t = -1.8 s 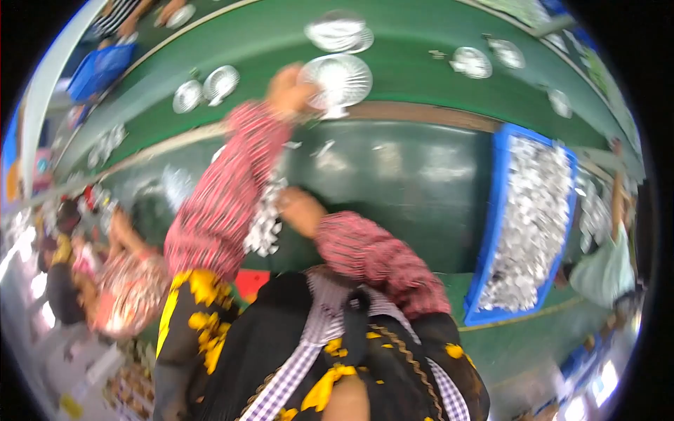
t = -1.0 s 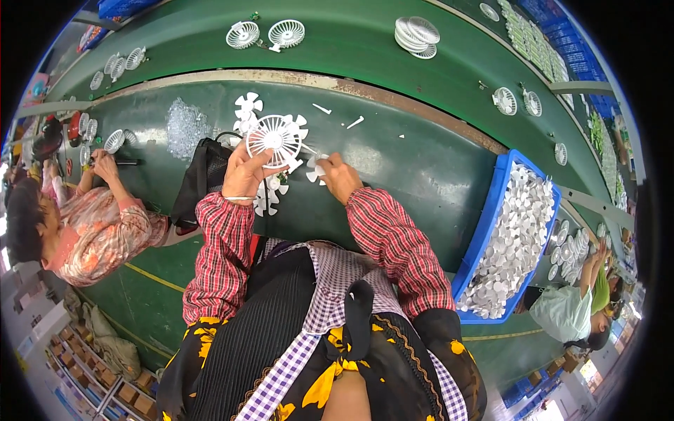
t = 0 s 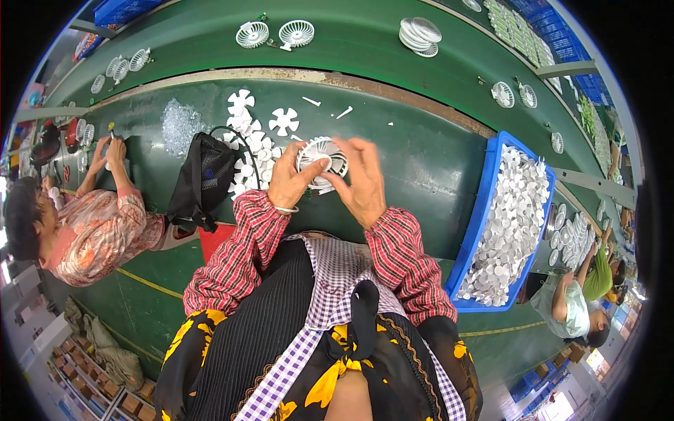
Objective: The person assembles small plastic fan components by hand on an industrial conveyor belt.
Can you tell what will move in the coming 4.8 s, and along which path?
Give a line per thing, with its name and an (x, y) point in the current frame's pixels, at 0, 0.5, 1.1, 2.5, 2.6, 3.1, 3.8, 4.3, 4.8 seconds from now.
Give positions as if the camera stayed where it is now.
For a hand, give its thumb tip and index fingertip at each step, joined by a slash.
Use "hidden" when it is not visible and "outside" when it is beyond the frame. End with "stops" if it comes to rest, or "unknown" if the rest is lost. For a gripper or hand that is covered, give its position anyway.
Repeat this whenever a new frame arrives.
white fan housing: (322, 163) (369, 123) (410, 26) (441, 35) (441, 39) (480, 68) stops
white fan housing: (297, 33) (297, 33) (320, 41) (264, 134) (265, 138) (241, 110) (307, 149) (320, 165) (339, 162)
white fan blade: (320, 161) (369, 120) (409, 26) (441, 35) (441, 39) (480, 68) stops
white fan blade: (283, 121) (283, 121) (283, 121) (283, 121) (283, 121) (330, 142) (320, 142) (317, 161) (342, 156)
left hand: (325, 161)/(314, 150) (330, 163)/(324, 151) (327, 40)/(325, 19) (267, 136)/(264, 130) (267, 135)/(266, 130) (244, 112)/(243, 106) (310, 163)/(299, 138) (321, 164)/(311, 149) (332, 167)/(324, 150)
right hand: (332, 172)/(337, 142) (330, 172)/(336, 150) (401, 59)/(400, 62) (409, 58)/(410, 56) (410, 62)/(410, 60) (334, 152)/(331, 140) (333, 165)/(331, 143) (328, 179)/(326, 154) (330, 176)/(338, 151)

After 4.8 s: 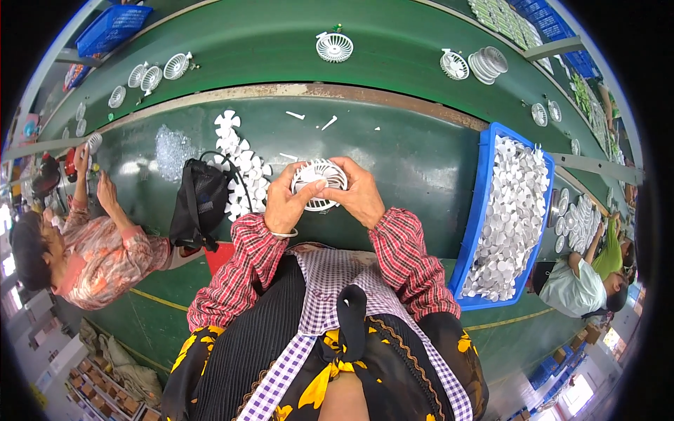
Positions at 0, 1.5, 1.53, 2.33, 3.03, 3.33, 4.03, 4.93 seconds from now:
white fan housing: (319, 184) (460, 67) stops
white fan housing: (335, 46) (192, 99) (186, 108) (230, 148) (304, 165) (305, 167) (334, 168) (442, 66)
white fan blade: (318, 181) (460, 67) stops
white fan blade: hidden (253, 173) (252, 173) (320, 168) (305, 162) (306, 164) (333, 167) (442, 66)
left hand: (320, 183)/(311, 167) (195, 109)/(202, 97) (189, 118)/(197, 104) (226, 148)/(234, 139) (303, 169)/(298, 154) (309, 164)/(299, 151) (333, 160)/(324, 152) (276, 204)/(261, 196)
right hand: (319, 192)/(326, 166) (269, 184)/(258, 178) (266, 184)/(255, 178) (318, 168)/(318, 152) (312, 177)/(306, 158) (317, 175)/(318, 147) (332, 170)/(337, 156) (324, 189)/(316, 174)

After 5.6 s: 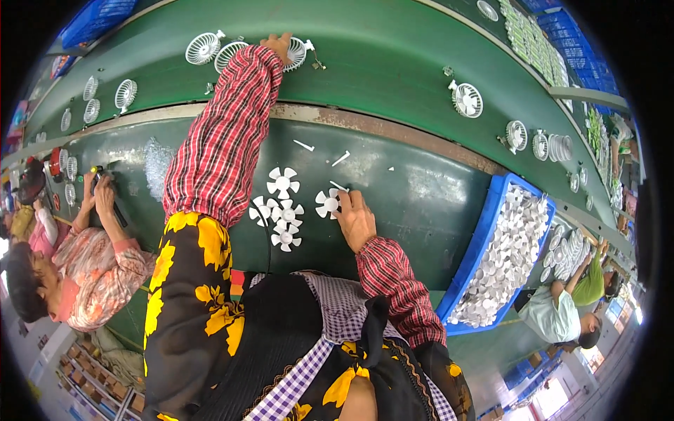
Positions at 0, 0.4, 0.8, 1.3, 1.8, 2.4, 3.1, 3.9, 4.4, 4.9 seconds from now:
white fan housing: (290, 53) (294, 72) (328, 188) (330, 219) (328, 219) (339, 180) (474, 91) stops
white fan blade: (329, 203) (325, 200) (356, 172) (323, 184) (326, 199) (337, 175) (474, 91) stops
small white plastic sticks: (340, 159) (340, 159) (340, 159) (340, 159) (340, 159) (336, 165) (333, 171) (328, 196) hidden hidden
left hand: (290, 63)/(290, 35) (300, 74)/(291, 75) (315, 180)/(327, 166) (330, 231)/(322, 199) (332, 238)/(325, 212) (345, 179)/(336, 165) (301, 147)/(307, 134) (328, 194)/(332, 197) unknown
right hand: (338, 214)/(340, 195) (332, 212)/(330, 196) (359, 213)/(366, 194) (340, 242)/(332, 227) (331, 243)/(339, 212) (343, 192)/(347, 176) (343, 176)/(341, 170) (335, 204)/(333, 194) (319, 210)/(319, 187) (288, 183)/(275, 178)

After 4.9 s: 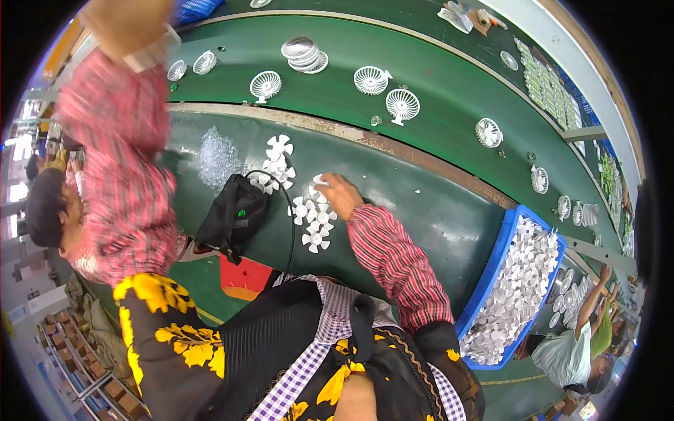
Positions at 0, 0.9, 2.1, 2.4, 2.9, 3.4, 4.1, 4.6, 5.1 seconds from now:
white fan housing: (402, 104) (401, 122) (385, 216) (388, 213) (394, 219) (401, 217) (411, 225) (414, 231) (420, 230)
white fan blade: (320, 186) (425, 202) (396, 230) (399, 228) (409, 228) (419, 226) (429, 234) (432, 241) (438, 239)
right hand: (326, 194)/(316, 189) (414, 212)/(419, 200) (380, 225)/(386, 207) (393, 224)/(421, 195) (392, 223)/(416, 195) (393, 227)/(400, 209) stops

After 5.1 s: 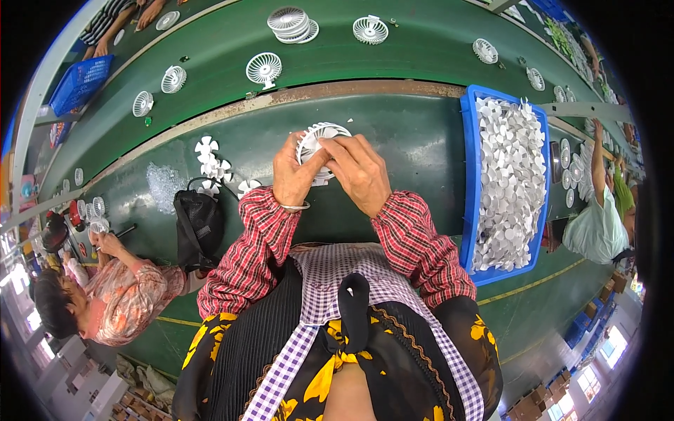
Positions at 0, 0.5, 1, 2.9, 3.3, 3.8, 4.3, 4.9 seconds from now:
white fan housing: (324, 149) (325, 156) (362, 133) (538, 59) stops
white fan housing: (370, 29) (370, 29) (370, 29) (236, 170) (264, 162) (287, 151) (300, 167) (305, 179)
white fan blade: (323, 146) (324, 153) (363, 132) (538, 59) stops
white fan blade: hidden hidden hidden (333, 149) (360, 131) (353, 137) (295, 164) (307, 174)
left hand: (327, 149)/(318, 138) (325, 154)/(319, 141) (358, 132)/(352, 125) (248, 166)/(256, 160) (268, 163)/(275, 158) (285, 156)/(289, 150) (313, 174)/(303, 153) (314, 172)/(305, 158)
right hand: (332, 165)/(328, 141) (328, 162)/(332, 132) (360, 139)/(362, 127) (346, 161)/(350, 137) (369, 138)/(372, 131) (367, 148)/(358, 135) (326, 176)/(317, 157) (320, 183)/(325, 148)

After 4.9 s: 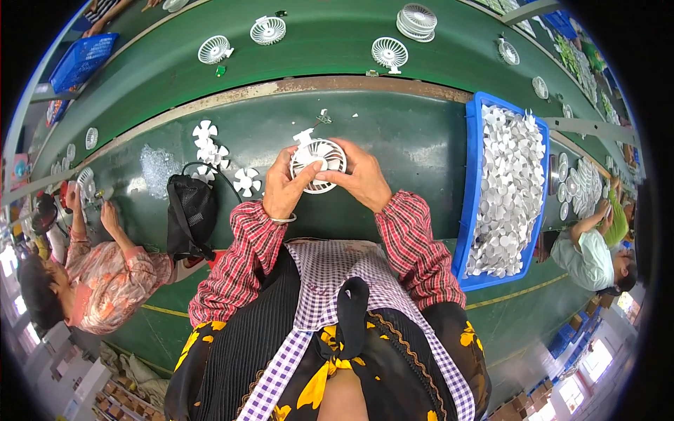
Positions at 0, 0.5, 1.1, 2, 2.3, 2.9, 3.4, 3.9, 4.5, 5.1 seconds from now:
white fan housing: (318, 165) (341, 136) (395, 27) (462, 46) stops
white fan housing: (390, 53) (390, 53) (390, 53) (434, 72) (341, 107) (296, 175) (289, 171) (341, 157) (371, 146) (354, 178)
white fan blade: (319, 161) (345, 124) (397, 24) (462, 46) stops
white fan blade: (274, 204) (274, 204) (274, 204) (345, 164) (348, 175) (354, 156) hidden hidden hidden hidden
white fan blade: hidden hidden hidden hidden hidden hidden hidden (512, 133) (442, 136) (351, 172)
left hand: (317, 163)/(309, 149) (325, 153)/(318, 141) (373, 25)/(363, 15) (416, 71)/(414, 60) (320, 117)/(325, 112) (303, 180)/(298, 165) (278, 172)/(279, 162) (320, 161)/(323, 151) (357, 154)/(353, 139) (347, 184)/(342, 157)
right hand: (322, 174)/(330, 140) (325, 164)/(330, 142) (336, 146)/(336, 130) (361, 189)/(359, 180) (356, 190)/(347, 174) (359, 166)/(360, 146) unknown

